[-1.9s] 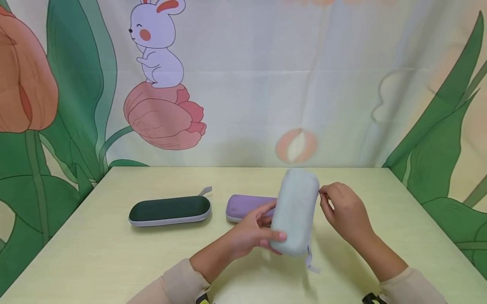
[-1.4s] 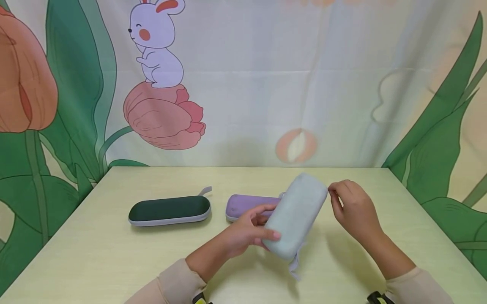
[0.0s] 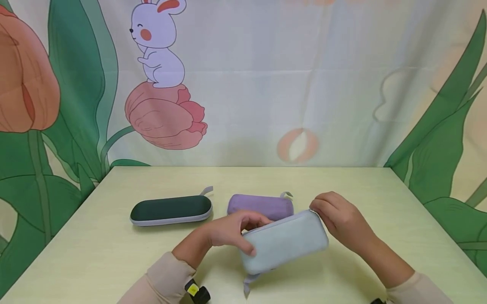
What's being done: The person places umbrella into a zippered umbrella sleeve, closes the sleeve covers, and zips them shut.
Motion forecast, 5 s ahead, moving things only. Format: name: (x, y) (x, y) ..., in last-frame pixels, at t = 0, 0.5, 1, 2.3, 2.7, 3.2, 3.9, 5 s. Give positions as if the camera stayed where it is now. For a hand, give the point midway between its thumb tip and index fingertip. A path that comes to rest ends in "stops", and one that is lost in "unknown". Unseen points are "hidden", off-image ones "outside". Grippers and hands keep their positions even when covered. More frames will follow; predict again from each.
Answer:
pale mint zippered umbrella case: (285, 241) (287, 233) (292, 215) (278, 188) (280, 190) (283, 196) (289, 204) (297, 220)
left hand: (258, 231) (254, 217) (248, 195) (258, 184) (260, 186) (262, 192) (267, 197) (273, 209)
right hand: (300, 202) (304, 204) (313, 196) (293, 204) (295, 201) (295, 198) (299, 195) (308, 189)

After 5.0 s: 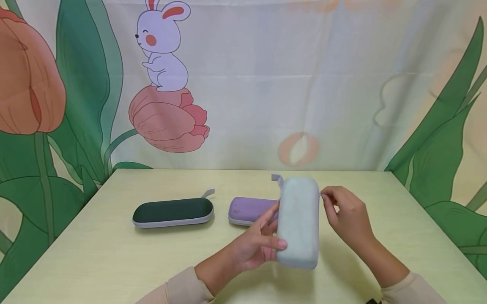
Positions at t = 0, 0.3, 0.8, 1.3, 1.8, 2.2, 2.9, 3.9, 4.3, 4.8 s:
pale mint zippered umbrella case: (298, 222) (298, 227) (291, 210) (288, 200) (282, 198) (280, 200) (285, 226) (305, 240) (328, 236) (346, 231)
left hand: (274, 211) (274, 214) (256, 202) (250, 192) (247, 192) (244, 192) (247, 202) (270, 223) (293, 219) (313, 216)
right hand: (309, 191) (314, 190) (319, 192) (316, 196) (313, 200) (313, 199) (310, 211) (319, 215) (322, 215) (323, 210)

